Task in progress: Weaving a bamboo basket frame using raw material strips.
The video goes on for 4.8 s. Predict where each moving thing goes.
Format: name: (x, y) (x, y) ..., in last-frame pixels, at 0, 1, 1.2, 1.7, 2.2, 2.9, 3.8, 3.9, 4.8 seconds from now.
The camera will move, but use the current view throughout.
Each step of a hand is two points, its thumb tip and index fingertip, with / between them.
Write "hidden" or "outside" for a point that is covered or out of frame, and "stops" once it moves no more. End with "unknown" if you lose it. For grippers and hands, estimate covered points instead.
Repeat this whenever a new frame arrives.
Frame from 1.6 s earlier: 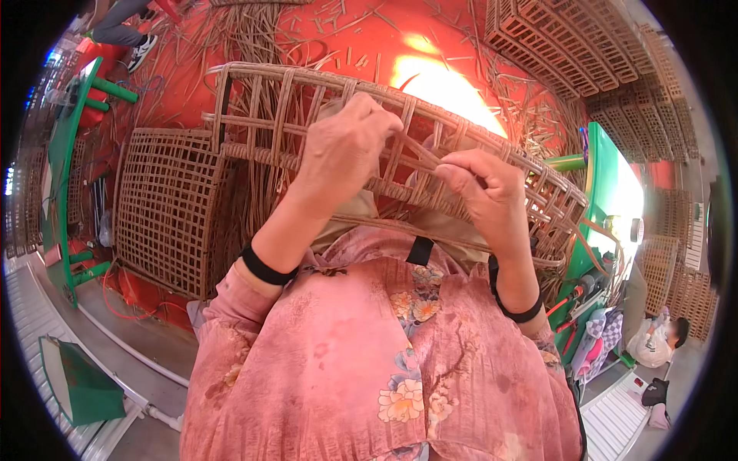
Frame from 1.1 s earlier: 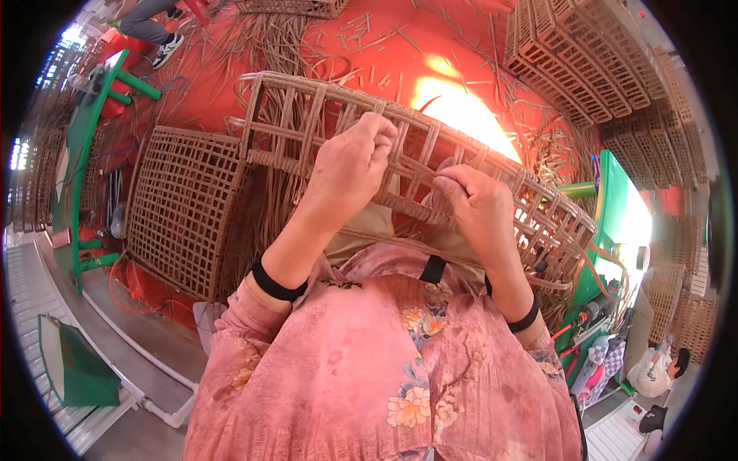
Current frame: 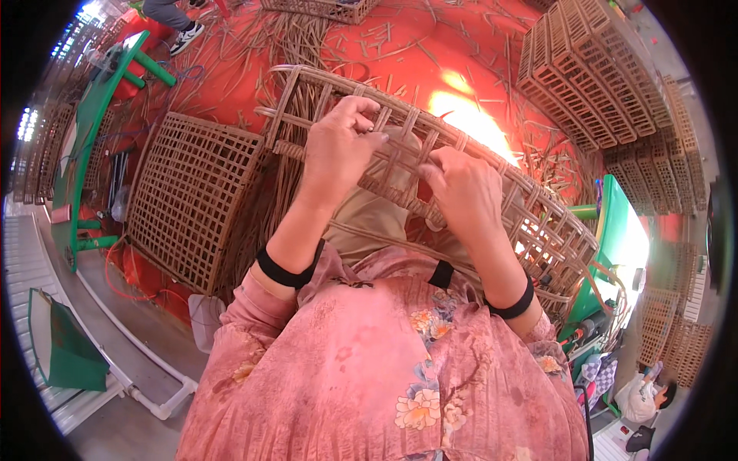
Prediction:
woven basket tray: (415, 161) (400, 156) (401, 154) (397, 154) (456, 186) (463, 185) stops
long weaving strip: (401, 152) (361, 130) (355, 128) (306, 101) (224, 64) (250, 74) stops
long weaving strip: (398, 243) (398, 243) (398, 243) (398, 243) (398, 243) (495, 292) (519, 309) (514, 312) (517, 305)
left hand: (378, 133)/(369, 111) (341, 119)/(339, 112) (336, 115)/(330, 100) (284, 90)/(285, 80) (170, 38)/(169, 35) (465, 258)/(469, 245) (528, 310)/(521, 306) (523, 303)/(515, 301) (527, 302)/(519, 298)
right hand: (425, 169)/(438, 168) (383, 139)/(389, 140) (374, 136)/(382, 142) (348, 134)/(359, 113) (381, 205)/(383, 178) (443, 280)/(454, 281) (534, 336)/(551, 310) (535, 337)/(549, 315) (541, 322)/(545, 315)

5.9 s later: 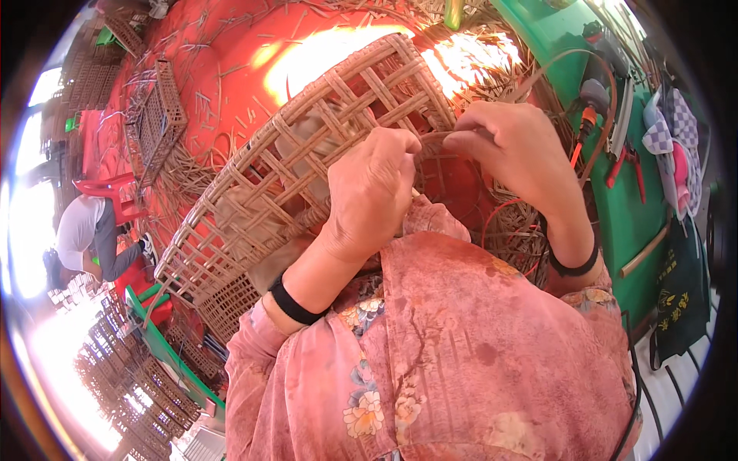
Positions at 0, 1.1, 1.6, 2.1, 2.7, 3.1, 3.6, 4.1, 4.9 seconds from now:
woven basket tray: (294, 161) (294, 161) (293, 169) (288, 174) (283, 187) (277, 191) (276, 194) (264, 205) (256, 209)
long weaving strip: (432, 138) (401, 150) (370, 166) (352, 177) (340, 183) (330, 193) (320, 200) (303, 212) (298, 213)
left hand: (406, 154)/(406, 148) (325, 190)/(324, 180) (313, 204)/(305, 191) (284, 227)/(282, 215) (281, 230)/(271, 224) (263, 244)/(255, 236) (258, 248)/(250, 240) (239, 259)/(230, 250) (234, 265)/(228, 259)
right hand: (459, 139)/(470, 138) (475, 119)/(481, 116) (452, 125)/(459, 116) (465, 118)/(470, 112) (449, 120)/(456, 112) (475, 114)/(476, 108) (453, 120)/(458, 110) (463, 117)/(466, 107) (478, 104)/(456, 70)

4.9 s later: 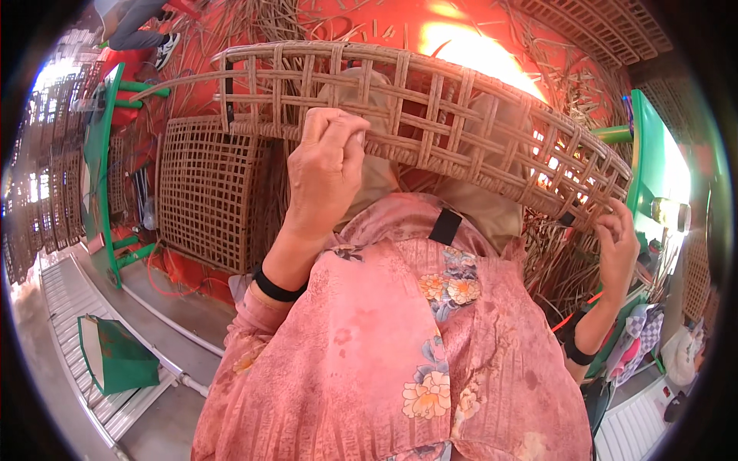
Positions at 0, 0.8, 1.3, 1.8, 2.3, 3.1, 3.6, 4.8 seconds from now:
woven basket tray: (421, 115) (392, 109) (386, 103) (388, 94) (366, 89) (355, 90) (393, 92) (490, 104)
long weaving strip: (461, 161) (293, 143) (337, 143) (348, 133) (309, 115) (273, 117) (245, 112) hidden
left hand: (354, 135)/(360, 124) (235, 160)/(232, 160) (296, 125)/(293, 115) (317, 122)/(314, 112) (281, 113)/(277, 105) (222, 122)/(220, 119) (110, 152)/(109, 147) (499, 160)/(520, 143)
right hand: (601, 225)/(609, 200) (470, 157)/(474, 122) (370, 175)/(376, 165) (382, 146)/(388, 147) (337, 125)/(357, 124) (334, 131)/(333, 101) (361, 153)/(343, 125) (543, 178)/(547, 165)

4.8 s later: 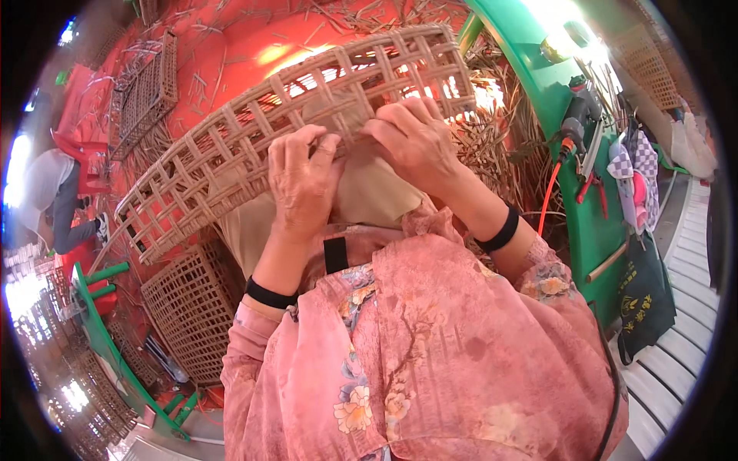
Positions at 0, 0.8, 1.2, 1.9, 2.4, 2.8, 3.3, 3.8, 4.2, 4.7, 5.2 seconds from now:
woven basket tray: (294, 127) (256, 67) (226, 94) (203, 118) (200, 134) (192, 140) (193, 151) (192, 164) (173, 185) (184, 177) (179, 179)
left hand: (337, 160)/(334, 135) (307, 88)/(298, 62) (240, 139)/(226, 106) (240, 149)/(217, 126) (213, 187)/(192, 171) (216, 181)/(195, 171) (185, 213)/(166, 199) (196, 216)/(186, 213) (172, 247)/(154, 242) (132, 239)/(137, 237) (134, 235)/(135, 235)
right hand: (381, 139)/(371, 127) (367, 60)/(355, 37) (267, 108)/(247, 94) (258, 138)/(240, 125) (224, 174)/(213, 166) (221, 168)/(214, 164) (204, 195)/(190, 188) (215, 203)/(203, 201) (207, 217)/(189, 219) (187, 239)/(164, 233) (184, 238)/(163, 226)

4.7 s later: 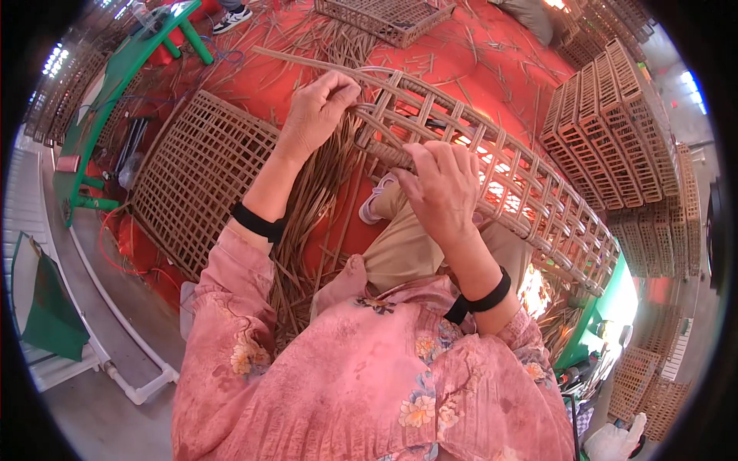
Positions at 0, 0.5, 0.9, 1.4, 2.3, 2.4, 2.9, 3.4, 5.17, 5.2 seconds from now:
woven basket tray: (484, 167) (477, 159) (473, 155) (478, 155) (564, 238) (549, 227) (535, 185) (434, 108) (331, 143) (326, 145)
left hand: (358, 90)/(356, 94) (369, 94)/(359, 91) (362, 106)/(357, 88) (342, 109)/(335, 96) (430, 131)/(431, 101) (437, 133)/(435, 97) (396, 111)/(385, 79) (278, 147)/(258, 130) (270, 235)/(252, 223) (270, 238)/(252, 226)
right hand: (402, 175)/(410, 149) (396, 167)/(406, 140) (401, 170)/(405, 152) (399, 169)/(402, 148) (599, 282)/(606, 287) (597, 271)/(597, 268) (620, 231)/(615, 223) (598, 83)/(593, 80) (565, 78)/(525, 67) (563, 71)/(525, 58)

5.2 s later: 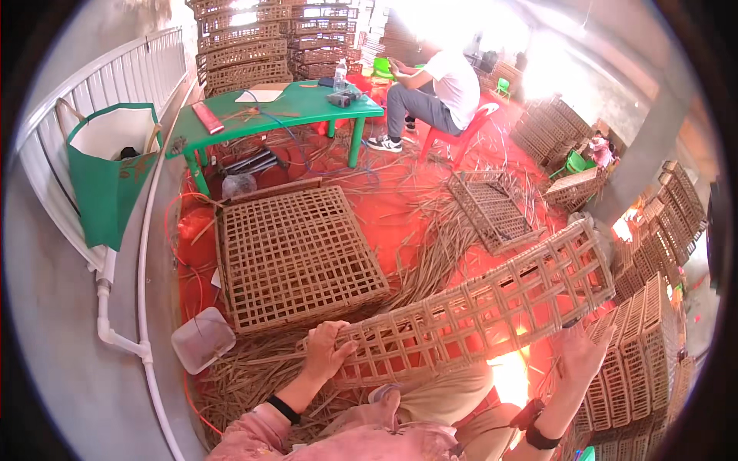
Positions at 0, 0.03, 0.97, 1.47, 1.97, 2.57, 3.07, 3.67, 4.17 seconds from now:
woven basket tray: (473, 317) (471, 317) (375, 272) (259, 231) (312, 234) (322, 256) (371, 274) (518, 250) (518, 250)
left hand: (358, 343)/(347, 326) (357, 345)/(345, 327) (322, 376)/(324, 375) (329, 348)/(338, 342) (303, 280)/(287, 262) (294, 296)/(274, 294) (413, 294)/(407, 288) (477, 256)/(471, 253) (479, 278)/(472, 275)
right hand: (603, 318)/(581, 307) (603, 313)/(584, 301) (477, 160)/(466, 160) (208, 282)/(193, 253) (501, 368)/(502, 358) (505, 444)/(510, 439) (544, 426)/(552, 421) (508, 410)/(499, 412) (515, 408)/(521, 405)

